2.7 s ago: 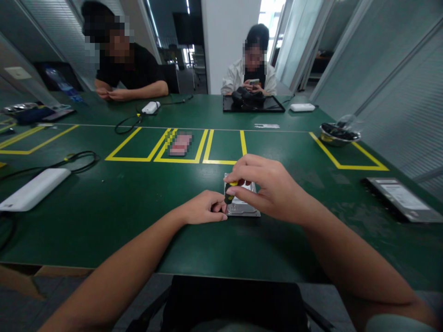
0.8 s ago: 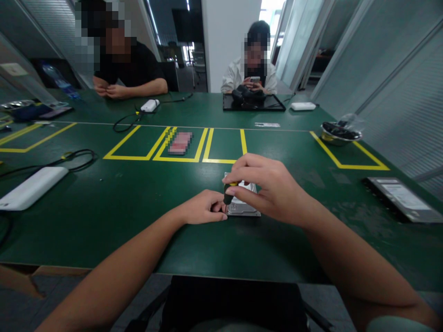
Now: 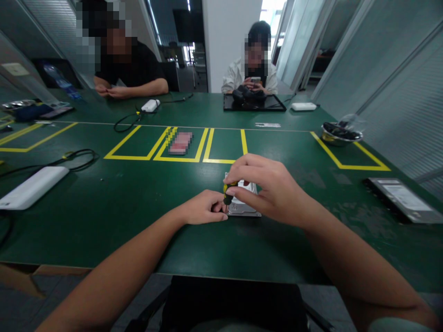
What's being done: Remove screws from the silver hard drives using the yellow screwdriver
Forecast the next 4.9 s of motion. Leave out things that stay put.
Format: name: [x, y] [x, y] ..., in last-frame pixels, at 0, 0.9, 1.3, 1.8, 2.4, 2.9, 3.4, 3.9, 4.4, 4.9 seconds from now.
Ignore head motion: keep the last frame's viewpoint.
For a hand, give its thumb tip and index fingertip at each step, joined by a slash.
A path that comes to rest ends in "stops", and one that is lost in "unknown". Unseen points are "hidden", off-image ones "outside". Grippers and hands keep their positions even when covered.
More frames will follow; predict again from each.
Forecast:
right hand: [233, 189]/[228, 187] [233, 189]/[228, 188] [233, 189]/[227, 188] [232, 190]/[224, 189] [233, 190]/[225, 187] [233, 189]/[227, 189] [238, 187]/[223, 186] [234, 189]/[226, 189] [235, 189]/[221, 189] [230, 193]/[219, 185]

